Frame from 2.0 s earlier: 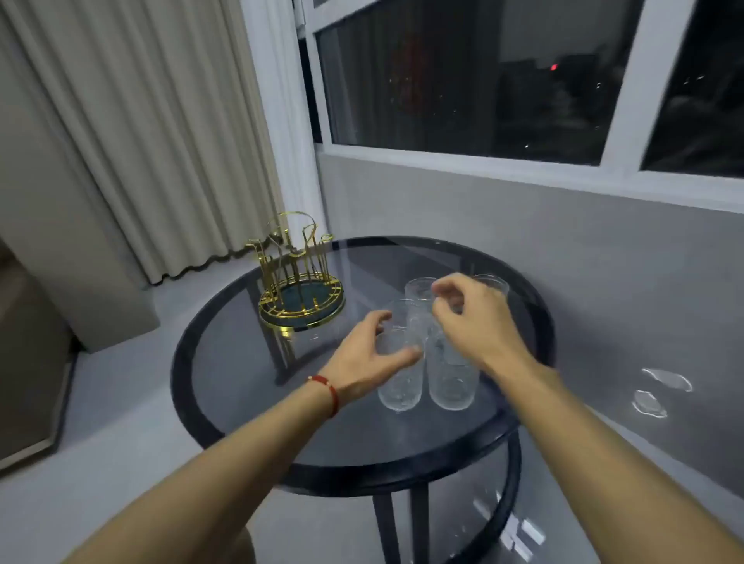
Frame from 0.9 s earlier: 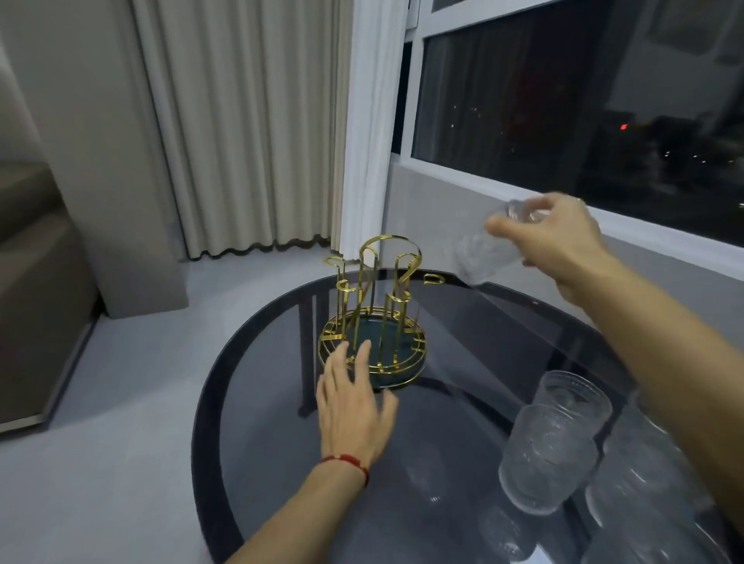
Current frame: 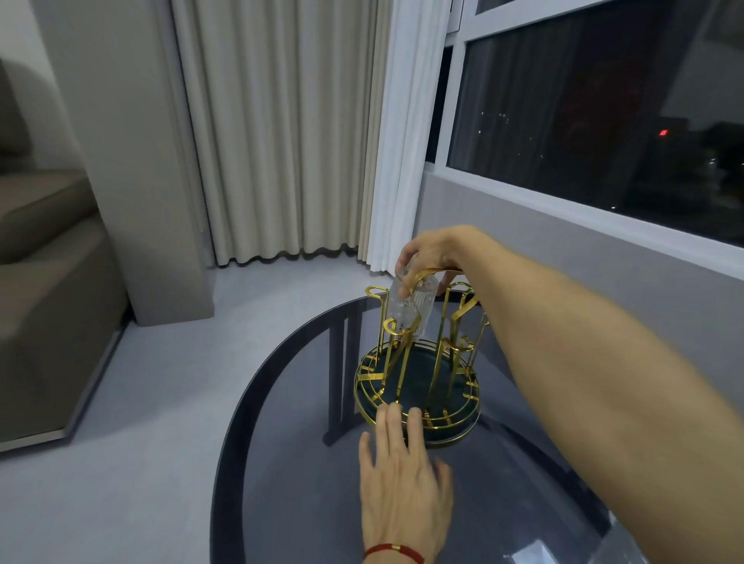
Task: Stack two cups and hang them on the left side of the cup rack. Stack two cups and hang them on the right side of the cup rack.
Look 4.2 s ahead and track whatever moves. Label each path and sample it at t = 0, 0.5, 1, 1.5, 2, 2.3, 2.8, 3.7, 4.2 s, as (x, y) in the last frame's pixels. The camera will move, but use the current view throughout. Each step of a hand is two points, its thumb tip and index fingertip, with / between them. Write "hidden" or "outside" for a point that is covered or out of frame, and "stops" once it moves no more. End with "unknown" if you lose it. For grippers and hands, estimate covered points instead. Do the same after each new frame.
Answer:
clear ribbed glass cup: outside outside outside outside (590, 526) (621, 380) (514, 258) (460, 308) (458, 322)
left hand: (440, 494)/(419, 436) (436, 454)/(412, 409) outside/(691, 552) outside (583, 514)/(554, 439) (463, 470)/(442, 415) (460, 469)/(444, 407) (457, 466)/(443, 407) (452, 466)/(440, 408)
right hand: (401, 296)/(400, 277) (521, 265)/(497, 260) outside outside (668, 557)/(634, 498) (635, 368)/(662, 325) (516, 236)/(536, 208) (456, 292)/(449, 274) (481, 271)/(467, 261)

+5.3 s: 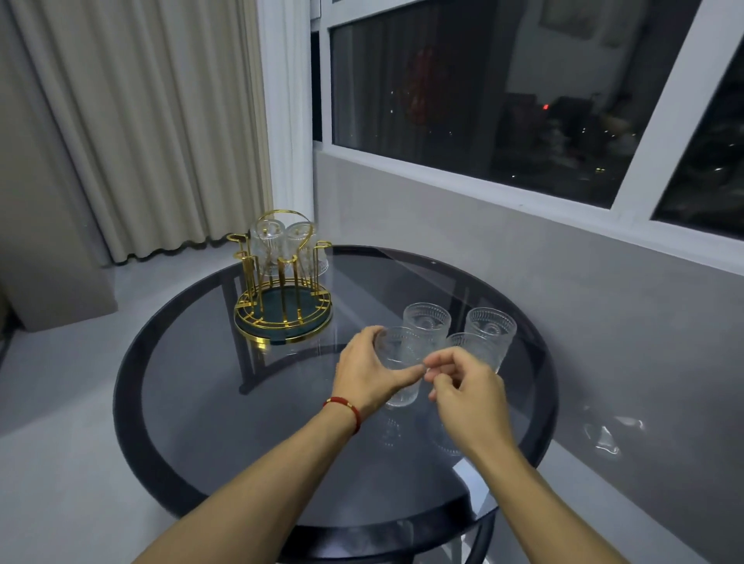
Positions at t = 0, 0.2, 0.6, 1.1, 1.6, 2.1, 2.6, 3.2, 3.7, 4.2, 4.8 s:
clear ribbed glass cup: (399, 366) (370, 357) (332, 338) (235, 213) (230, 233) (239, 258) stops
clear ribbed glass cup: (468, 355) (468, 355) (468, 355) (468, 355) (468, 355) (468, 355) (468, 355) (468, 355) (463, 370) (392, 353) (356, 266)
left hand: (425, 367)/(384, 328) (395, 346)/(351, 323) (311, 319)/(305, 314) (290, 352)/(278, 318) (290, 354)/(281, 320) (286, 354)/(280, 321) (286, 354)/(279, 321) (388, 381)/(379, 341) (450, 377)/(432, 339) (407, 358)/(380, 316) (299, 345)/(288, 317)
right hand: (443, 381)/(425, 369) (408, 376)/(399, 367) (355, 332)/(341, 334) (237, 200)/(252, 166) (212, 218)/(225, 191) (236, 244)/(229, 223) (239, 236)/(237, 216) (442, 357)/(454, 319) (436, 376)/(484, 351) (385, 379)/(409, 321) (357, 249)/(385, 230)

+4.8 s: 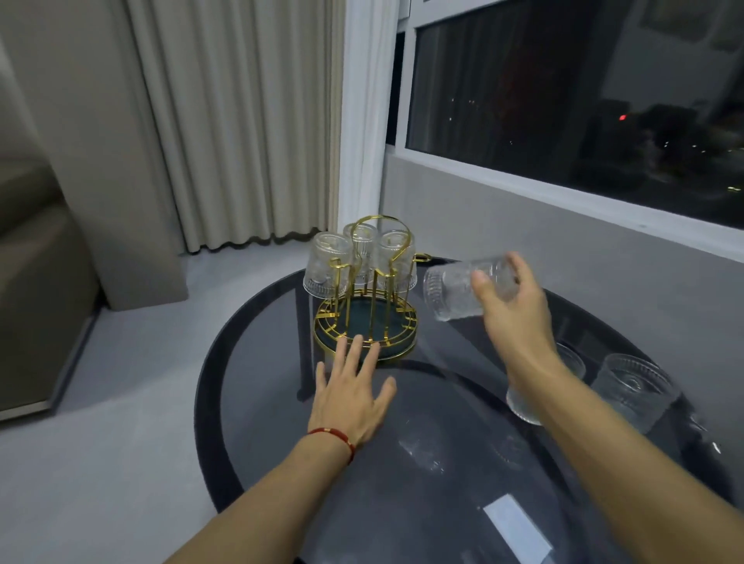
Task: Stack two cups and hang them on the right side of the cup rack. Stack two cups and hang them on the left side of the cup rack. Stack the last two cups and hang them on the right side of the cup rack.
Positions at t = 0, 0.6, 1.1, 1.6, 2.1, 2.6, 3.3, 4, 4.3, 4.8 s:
clear ribbed glass cup: (468, 288) (416, 273) stops
clear ribbed glass cup: (631, 395) (631, 395) (631, 395) (631, 395) (621, 396) (581, 374) (433, 316) (344, 266) (336, 291) (340, 290)
left hand: (391, 372)/(376, 336) (391, 378)/(378, 338) (390, 378)/(378, 338) (436, 400)/(428, 353) (551, 428)/(541, 374) (568, 387)/(518, 338) (370, 342)/(379, 340) (393, 385)/(376, 337) (391, 387)/(376, 340) (393, 390)/(379, 345)
right hand: (480, 271)/(510, 249) (400, 258)/(430, 229) (414, 293)/(431, 247) (620, 413)/(645, 383) (590, 408)/(650, 398) (553, 408)/(602, 351) (442, 306)/(457, 285) (329, 255)/(342, 219) (319, 273)/(342, 250) (465, 349)/(480, 305)

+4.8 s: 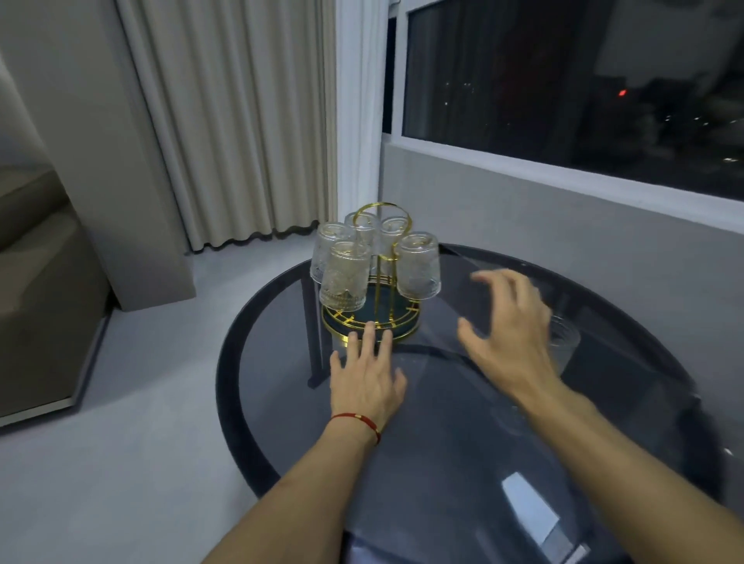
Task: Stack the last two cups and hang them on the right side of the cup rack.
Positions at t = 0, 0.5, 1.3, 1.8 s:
clear ribbed glass cup: (556, 345) (540, 347) (463, 346) (435, 265)
left hand: (400, 366)/(385, 325) (524, 375)/(499, 324) (479, 338)/(419, 307) (393, 357)/(375, 323)
right hand: (465, 323)/(478, 281) (513, 369)/(571, 342) (480, 348)/(478, 326) (440, 257)/(461, 220)

